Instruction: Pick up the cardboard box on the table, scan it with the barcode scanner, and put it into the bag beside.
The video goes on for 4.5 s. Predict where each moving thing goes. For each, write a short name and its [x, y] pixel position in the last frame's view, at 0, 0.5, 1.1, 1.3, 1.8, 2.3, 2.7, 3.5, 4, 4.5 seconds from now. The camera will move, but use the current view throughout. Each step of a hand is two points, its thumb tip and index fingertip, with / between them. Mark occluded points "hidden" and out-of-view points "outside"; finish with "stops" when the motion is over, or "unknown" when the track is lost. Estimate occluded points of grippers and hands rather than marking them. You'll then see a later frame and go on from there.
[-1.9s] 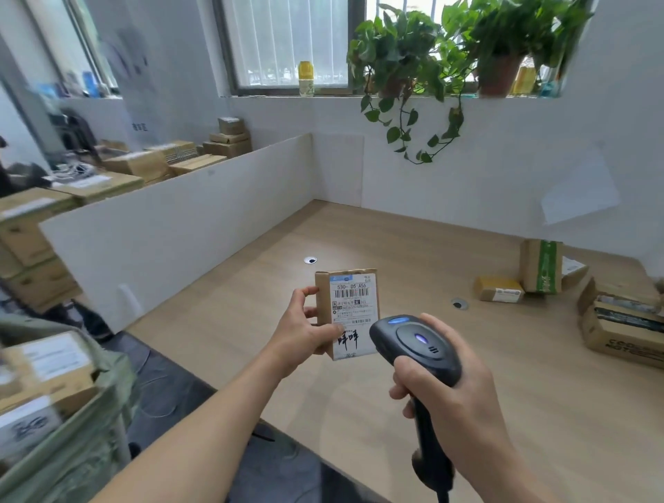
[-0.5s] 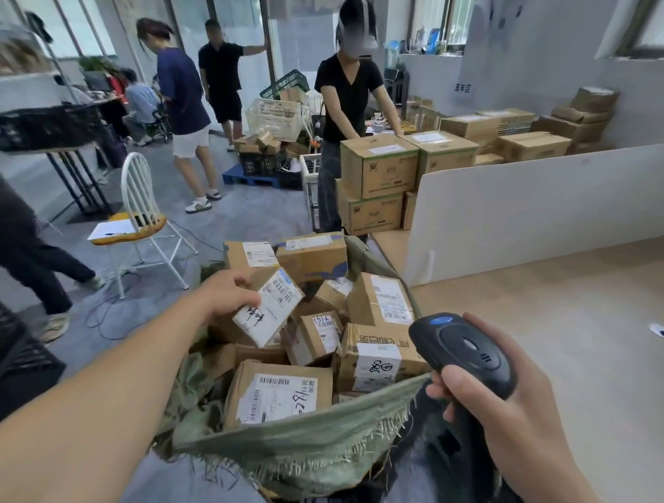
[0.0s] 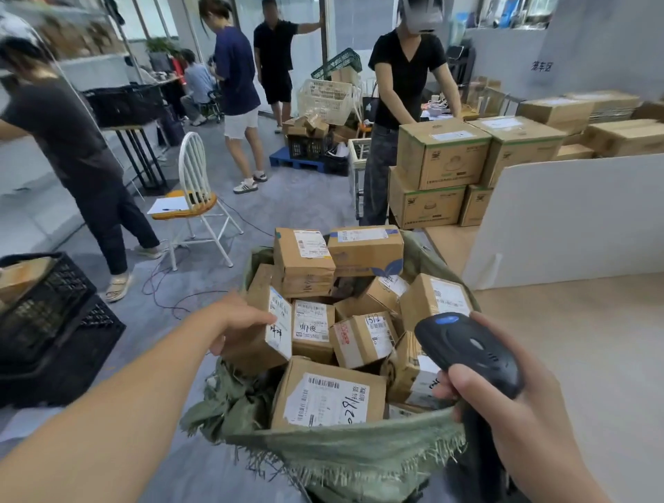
black barcode scanner: [470, 358] [468, 364] outside hidden hidden hidden hidden hidden hidden hidden
small cardboard box with handwritten white label: [259, 332] [262, 339] [272, 351] stops
left hand: [277, 321]/[240, 310] [257, 323]/[250, 323] [474, 307]/[463, 318] outside/[663, 396] unknown
right hand: [459, 402]/[463, 312] [442, 393]/[456, 319] outside unknown

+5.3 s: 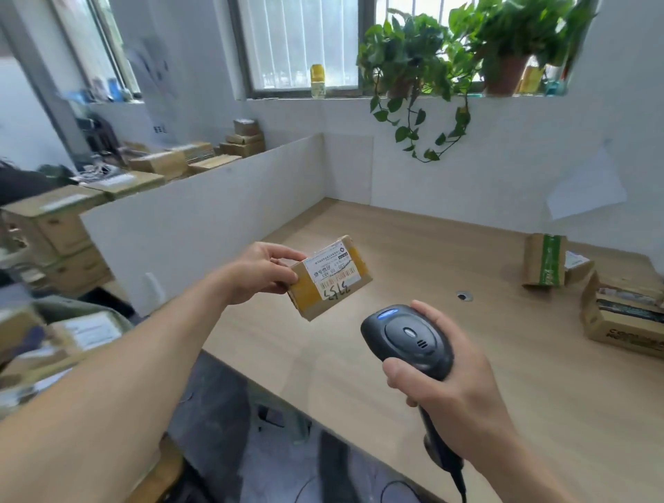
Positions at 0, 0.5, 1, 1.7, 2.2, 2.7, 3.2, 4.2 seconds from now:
black barcode scanner: [409, 344] [70, 379] outside outside outside outside outside [194, 344]
small cardboard box with yellow tape: [329, 277] [75, 299] outside outside outside outside outside outside
left hand: [296, 278]/[309, 266] [66, 301]/[89, 280] outside outside outside outside outside [195, 295]/[192, 285]
right hand: [391, 379]/[405, 310] [38, 419]/[59, 346] outside outside outside outside outside [157, 371]/[215, 307]

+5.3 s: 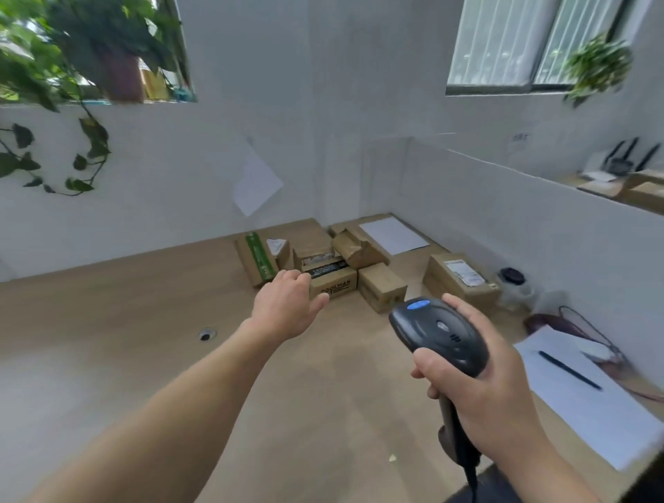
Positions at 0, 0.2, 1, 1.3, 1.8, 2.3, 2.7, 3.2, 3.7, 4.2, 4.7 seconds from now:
black barcode scanner: [441, 338] [406, 297] [316, 228] [311, 241] [311, 248] [306, 249] [273, 298] [257, 346] outside outside hidden
cardboard box with green tape: [256, 258] [256, 258] [256, 258] [256, 258] [270, 274] [263, 316] [233, 389] [174, 401] [140, 496] outside hidden
left hand: [325, 291]/[306, 284] [317, 276]/[300, 269] [278, 242]/[265, 243] [271, 242]/[256, 222] [280, 257]/[265, 251] [261, 336]/[249, 324] [224, 427]/[209, 396] [181, 461]/[132, 426] outside/[85, 464] outside unknown
right hand: [423, 368]/[436, 296] [387, 320]/[405, 269] [307, 229]/[312, 221] [303, 245]/[309, 235] [303, 249]/[311, 241] [294, 252]/[303, 238] [257, 308]/[270, 279] [241, 372]/[246, 322] outside/[248, 500] outside unknown

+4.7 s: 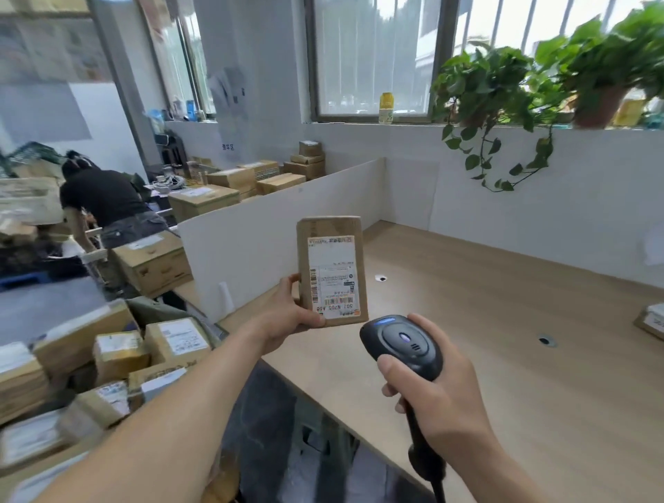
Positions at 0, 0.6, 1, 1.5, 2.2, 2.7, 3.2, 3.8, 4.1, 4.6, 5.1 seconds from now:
black barcode scanner: [403, 349] [228, 333] [153, 358] [138, 362] [147, 359] [328, 352] outside hidden hidden hidden hidden
cardboard box with green tape: [332, 271] [103, 288] outside outside outside outside hidden hidden hidden hidden hidden
left hand: [320, 327]/[304, 281] [114, 321]/[121, 282] outside outside [16, 370]/outside [252, 311]/[236, 300] [648, 382]/[599, 336] outside outside outside outside
right hand: [378, 371]/[398, 320] [208, 354]/[220, 308] [129, 384]/[145, 338] [110, 387]/[139, 339] [121, 388]/[145, 336] [309, 375]/[329, 321] outside unknown

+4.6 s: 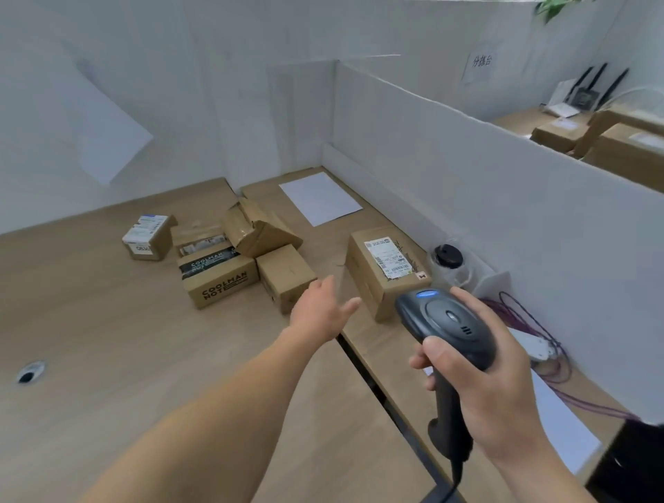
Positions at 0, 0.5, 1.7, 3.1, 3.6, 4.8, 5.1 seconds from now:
black barcode scanner: [447, 331] [477, 276] outside outside outside hidden hidden
large cardboard box with white label: [386, 270] [389, 254] outside outside outside hidden hidden
left hand: [358, 297]/[329, 276] [430, 262]/[381, 237] outside/[84, 472] outside outside unknown
right hand: [409, 344]/[443, 289] [469, 285]/[471, 256] outside/[142, 454] outside outside unknown

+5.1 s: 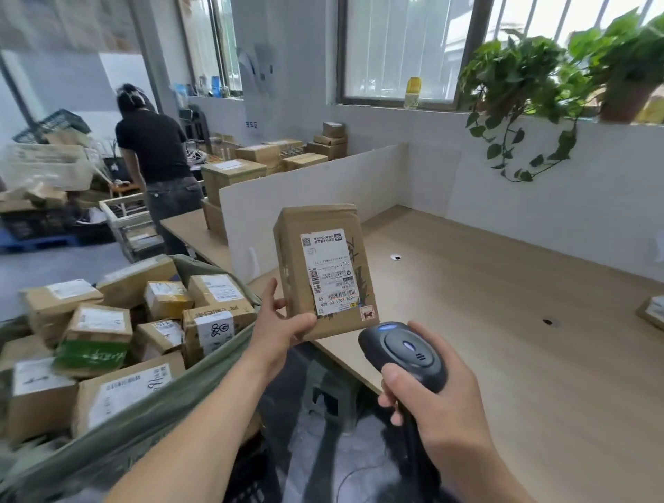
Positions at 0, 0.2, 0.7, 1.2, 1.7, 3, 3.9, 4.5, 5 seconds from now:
black barcode scanner: [404, 359] [372, 335] [359, 282] [360, 265] [316, 256] [268, 247] [271, 254] [253, 267] [244, 272]
large cardboard box with white label: [326, 272] [301, 264] [293, 241] [291, 232] [265, 228] [236, 223] [202, 221] [148, 271] [155, 265]
left hand: [320, 321]/[279, 279] [297, 311]/[263, 273] [294, 280]/[259, 250] [294, 267]/[253, 243] [265, 264]/[230, 240] [230, 264]/[201, 236] [198, 256]/[169, 233] [142, 256]/[122, 263] [173, 255]/[140, 256]
right hand: [378, 376]/[400, 326] [349, 354]/[368, 304] [347, 294]/[349, 263] [352, 274]/[348, 249] [305, 266]/[308, 241] [254, 253]/[264, 232] [259, 266]/[268, 239] [236, 285]/[249, 252] [228, 291]/[237, 256]

